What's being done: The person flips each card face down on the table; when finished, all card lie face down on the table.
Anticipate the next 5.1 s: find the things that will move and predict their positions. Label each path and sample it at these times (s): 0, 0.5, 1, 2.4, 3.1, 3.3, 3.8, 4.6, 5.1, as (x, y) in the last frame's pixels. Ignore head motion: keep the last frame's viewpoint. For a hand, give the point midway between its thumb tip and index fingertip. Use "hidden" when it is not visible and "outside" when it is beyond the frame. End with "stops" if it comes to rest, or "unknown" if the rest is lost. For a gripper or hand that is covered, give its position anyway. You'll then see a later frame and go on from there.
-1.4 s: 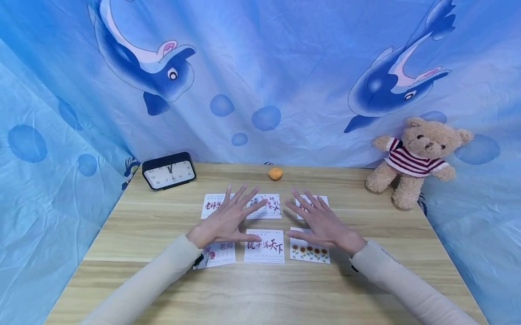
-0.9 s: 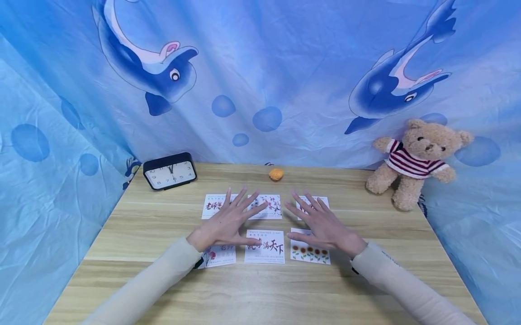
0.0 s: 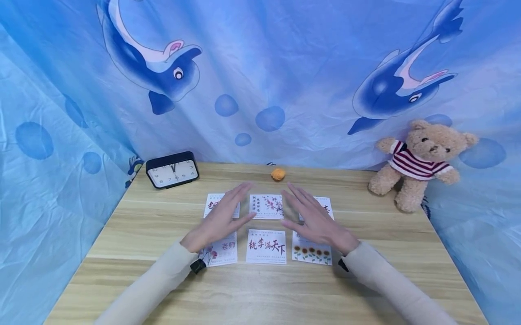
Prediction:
left hand: (247, 199) (216, 190) (204, 196) (216, 205) (219, 201) (216, 200) (206, 199) (199, 205) (200, 209)
right hand: (278, 206) (261, 198) (238, 206) (232, 192) (220, 200) (217, 202) (224, 200) (234, 202) (234, 205)

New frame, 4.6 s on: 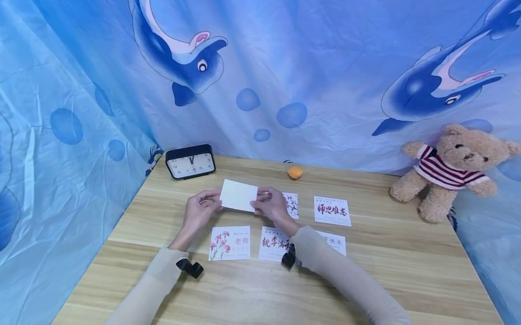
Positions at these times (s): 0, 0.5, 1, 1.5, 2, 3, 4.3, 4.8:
left hand: (214, 199) (216, 203) (215, 204) (213, 201) (226, 195) (263, 202) (269, 204) (270, 204)
right hand: (249, 198) (250, 201) (248, 202) (250, 199) (269, 187) (297, 199) stops

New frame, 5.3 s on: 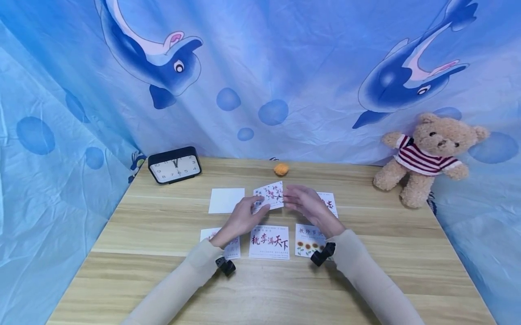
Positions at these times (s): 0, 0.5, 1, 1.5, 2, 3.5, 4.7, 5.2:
left hand: (261, 203) (263, 201) (265, 194) (257, 193) (251, 194) (251, 203) (272, 199) (297, 202)
right hand: (284, 189) (276, 190) (265, 194) (270, 194) (280, 195) (282, 198) (306, 194) (329, 199)

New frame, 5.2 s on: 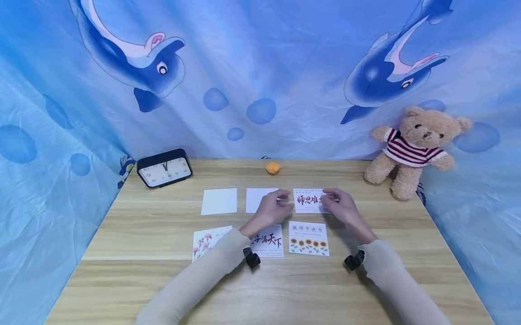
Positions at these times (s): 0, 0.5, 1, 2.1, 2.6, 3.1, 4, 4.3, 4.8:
white card with four red calligraphy characters: (310, 200) (311, 200) (310, 201) (307, 193) (302, 192) (304, 192) (308, 198) stops
left hand: (288, 200) (295, 202) (297, 203) (302, 194) (298, 190) (294, 192) (288, 199) (288, 201) (285, 206)
right hand: (320, 195) (327, 198) (326, 199) (311, 191) (301, 193) (307, 193) (319, 197) stops

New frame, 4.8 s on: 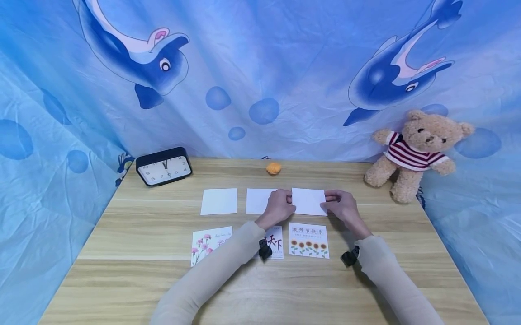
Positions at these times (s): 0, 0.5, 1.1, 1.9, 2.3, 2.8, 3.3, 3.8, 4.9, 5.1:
white card with pink carnations: (212, 246) (212, 246) (212, 246) (212, 246) (212, 246) (212, 246) (212, 244) (213, 245) (219, 237) (219, 236)
left hand: (287, 207) (289, 208) (283, 200) (237, 212) (213, 223) (198, 231) (194, 235) (196, 238) (214, 236) (215, 235)
right hand: (321, 200) (320, 201) (304, 199) (254, 219) (238, 233) (228, 240) (226, 243) (227, 243) (223, 233) (217, 235)

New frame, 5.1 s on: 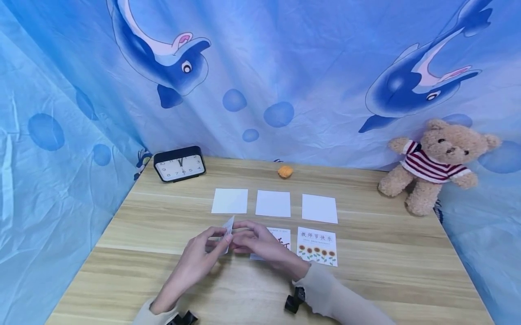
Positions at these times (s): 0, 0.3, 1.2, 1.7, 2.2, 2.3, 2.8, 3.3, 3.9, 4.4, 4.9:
left hand: (225, 235) (224, 234) (216, 230) (202, 229) (204, 233) (205, 234) (203, 237) (202, 238) (201, 237) (218, 233) (243, 237)
right hand: (226, 235) (223, 238) (228, 233) (239, 227) (243, 229) (243, 229) (241, 229) (238, 232) (240, 230) (256, 223) (278, 226)

